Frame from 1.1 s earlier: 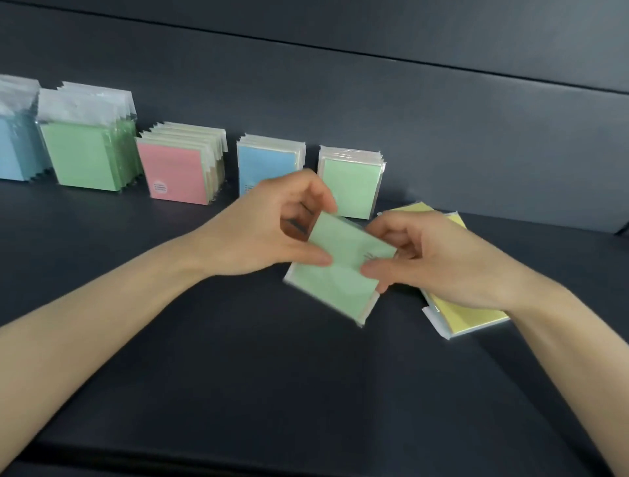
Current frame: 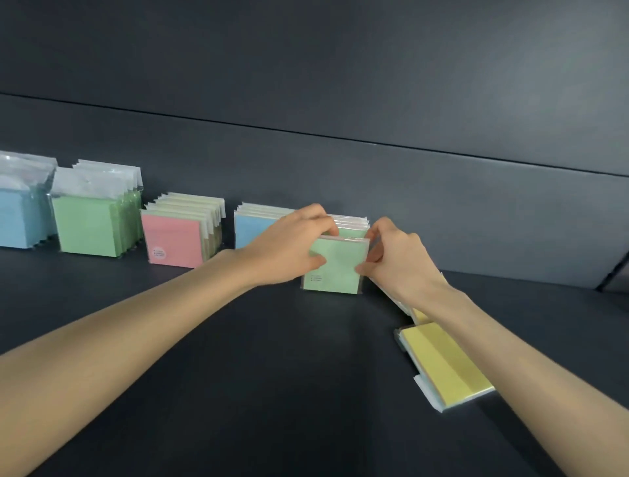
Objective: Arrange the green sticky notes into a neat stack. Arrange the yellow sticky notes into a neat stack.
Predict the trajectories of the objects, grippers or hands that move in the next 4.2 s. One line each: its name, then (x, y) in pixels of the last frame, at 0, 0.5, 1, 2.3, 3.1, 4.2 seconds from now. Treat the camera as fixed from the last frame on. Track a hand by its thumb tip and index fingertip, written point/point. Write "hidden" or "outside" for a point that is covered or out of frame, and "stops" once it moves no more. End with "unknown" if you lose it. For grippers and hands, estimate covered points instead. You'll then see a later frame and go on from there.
yellow sticky note pack: (419, 315) (419, 315) (419, 315) (435, 303) (480, 326) (518, 283)
yellow sticky note pack: hidden hidden hidden (411, 275) (434, 300) (420, 277)
left hand: (323, 252)/(335, 232) (331, 249)/(341, 204) (331, 247)/(341, 204) (428, 293)/(393, 284) (469, 312)/(440, 292) (422, 244)/(420, 258)
right hand: (358, 265)/(366, 241) (355, 259)/(363, 214) (355, 255)/(359, 213) (439, 308)/(434, 279) (478, 313)/(479, 295) (513, 266)/(496, 259)

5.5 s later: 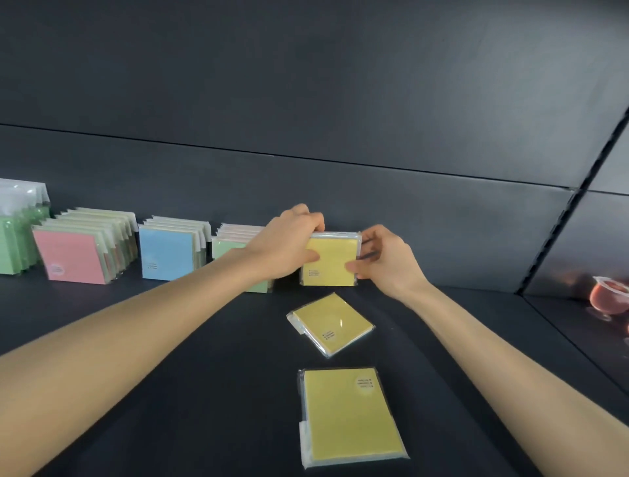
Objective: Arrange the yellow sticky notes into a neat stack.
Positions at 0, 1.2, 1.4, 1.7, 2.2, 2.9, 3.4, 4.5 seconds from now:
yellow sticky note pack: (329, 260) (317, 262) (317, 262) (317, 262) (317, 262) (317, 262) (317, 262) hidden
yellow sticky note pack: (332, 324) (339, 321) (356, 312) (363, 292) (355, 296) (339, 310) (332, 287) (325, 271)
yellow sticky note pack: (350, 415) (350, 415) (350, 415) (345, 408) (299, 291) (300, 292) hidden hidden
left hand: (317, 252)/(321, 235) (325, 320)/(334, 273) (332, 336)/(319, 310) (338, 423)/(337, 369) (291, 310)/(289, 278) (323, 320)/(308, 254) (308, 296)/(311, 259) (317, 258)/(331, 226)
right hand: (347, 266)/(354, 244) (339, 325)/(341, 283) (355, 316)/(355, 296) (367, 294)/(368, 272) (358, 301)/(362, 270) (335, 309)/(347, 270) (345, 291)/(349, 261) (342, 277)/(347, 227)

